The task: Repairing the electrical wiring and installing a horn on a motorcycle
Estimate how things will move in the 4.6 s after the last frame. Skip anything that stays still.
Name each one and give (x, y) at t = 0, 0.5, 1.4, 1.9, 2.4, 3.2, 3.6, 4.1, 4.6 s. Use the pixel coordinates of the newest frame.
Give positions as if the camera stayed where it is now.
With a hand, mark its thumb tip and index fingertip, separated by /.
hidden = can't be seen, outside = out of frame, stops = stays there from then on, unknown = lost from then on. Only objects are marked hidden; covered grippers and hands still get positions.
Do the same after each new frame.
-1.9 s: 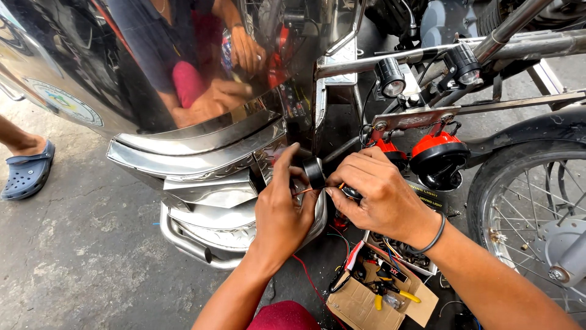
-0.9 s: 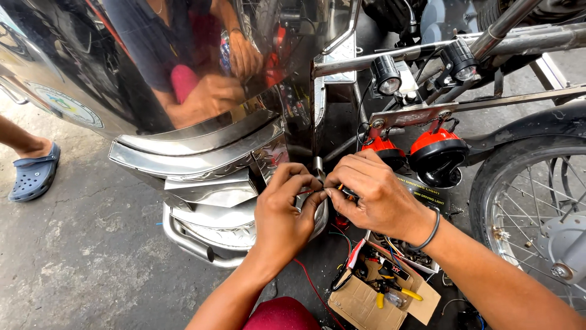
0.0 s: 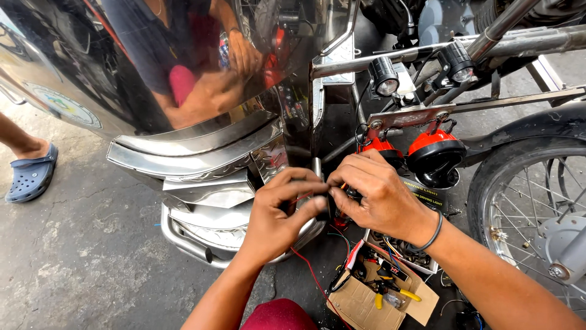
roll of black electrical tape: (323, 206) (314, 176) hidden hidden (322, 202) (315, 215) (318, 178) (312, 213) (301, 195)
thin red electrical wire: (305, 262) (309, 256) (309, 262) (308, 266) (306, 264) (308, 257) (317, 253) (307, 261) (310, 249)
left hand: (325, 206)/(327, 187) (328, 194)/(310, 157) (319, 202)/(316, 193) (319, 194)/(317, 190) (319, 217)/(323, 189) (314, 194)/(320, 197) (331, 197)/(320, 156) (316, 195)/(313, 178) (325, 203)/(312, 199)

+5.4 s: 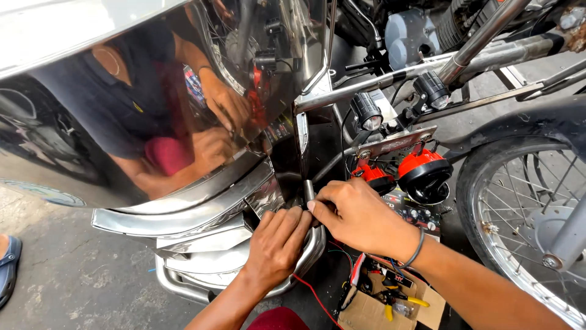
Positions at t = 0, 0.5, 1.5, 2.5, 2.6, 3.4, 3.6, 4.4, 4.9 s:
roll of black electrical tape: (305, 206) (307, 189) (312, 205) (319, 222) (319, 227) (311, 191) (306, 193) hidden hidden
thin red electrical wire: (307, 285) (298, 305) (312, 280) (316, 280) (316, 278) (315, 289) (314, 288) (320, 273) (318, 297)
left hand: (304, 227)/(309, 213) (307, 214)/(300, 215) (316, 217)/(316, 214) (308, 217)/(308, 206) (304, 220)/(310, 208) (317, 214)/(309, 217) (312, 213)/(305, 203) (314, 208)/(312, 207) (298, 224)/(313, 199)
right hand: (312, 203)/(331, 217) (315, 195)/(314, 200) (324, 211)/(321, 206) (320, 215)/(320, 203) (323, 214)/(322, 205) (316, 188)/(330, 172) (313, 205)/(325, 182) (328, 210)/(319, 194) (315, 184)/(323, 168)

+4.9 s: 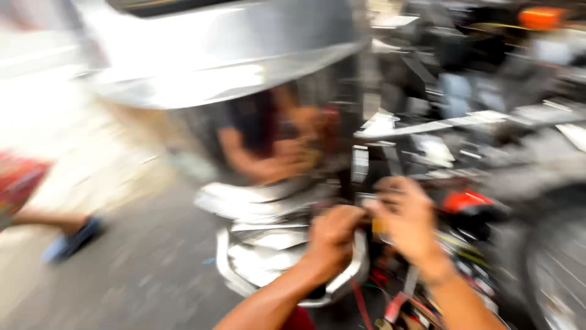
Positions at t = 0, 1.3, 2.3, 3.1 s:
roll of black electrical tape: hidden (382, 223) hidden (374, 201)
left hand: (349, 235)/(366, 214) (365, 229)/(368, 215) (365, 225)/(366, 211) (367, 223)/(359, 215)
right hand: (368, 203)/(376, 191) (384, 225)/(378, 192) (372, 211)/(376, 190) (379, 211)/(391, 192)

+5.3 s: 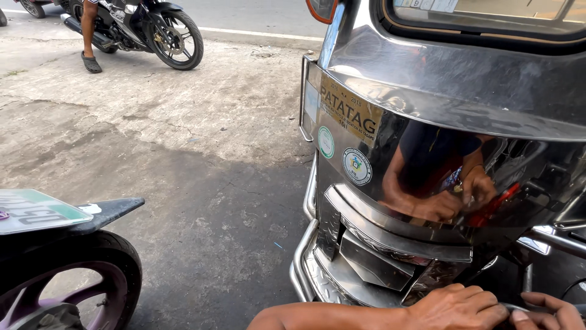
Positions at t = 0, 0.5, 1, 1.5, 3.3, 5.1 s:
left hand: (496, 328)/(497, 313) (498, 326)/(503, 313) (499, 312)/(501, 305) (482, 314)/(485, 308) unknown

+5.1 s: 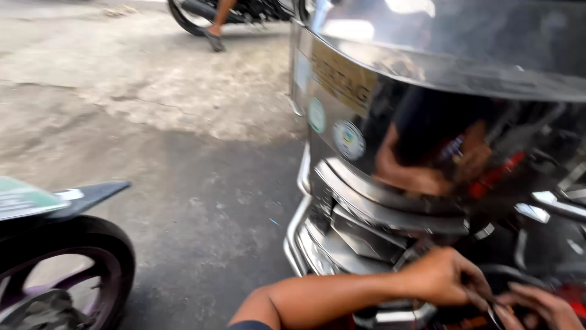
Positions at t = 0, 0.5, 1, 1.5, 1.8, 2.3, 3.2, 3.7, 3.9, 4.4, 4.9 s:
roll of black electrical tape: hidden hidden hidden outside outside (527, 269) (572, 318) outside outside (515, 266) hidden
left hand: (479, 298)/(484, 293) (486, 313)/(487, 307) (484, 312)/(483, 305) outside/(531, 327) outside/(540, 327) (520, 316)/(521, 311) (519, 322)/(511, 327) (518, 318)/(513, 320) (518, 311)/(515, 316) (509, 307)/(507, 304) (498, 298)/(493, 300)
right hand: (499, 304)/(513, 280) (503, 312)/(515, 285) (477, 324)/outside outside outside/(560, 316) (517, 275)/(521, 257) outside (577, 326)/(569, 316) (571, 313)/(565, 300) (514, 276)/(507, 266) outside/(555, 316)

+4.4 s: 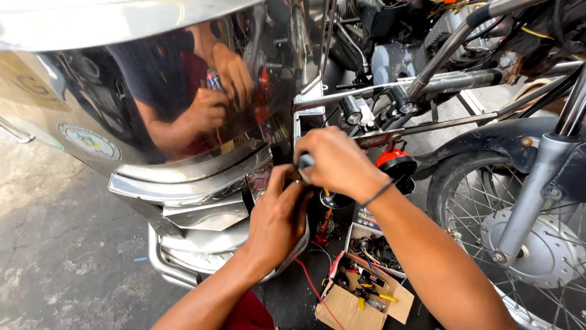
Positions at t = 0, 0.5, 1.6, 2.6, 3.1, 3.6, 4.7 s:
left hand: (310, 195)/(307, 194) (307, 192)/(307, 195) (317, 212)/(317, 211) unknown
right hand: (308, 170)/(301, 166) (332, 189)/(325, 183) (327, 225)/(327, 231) unknown

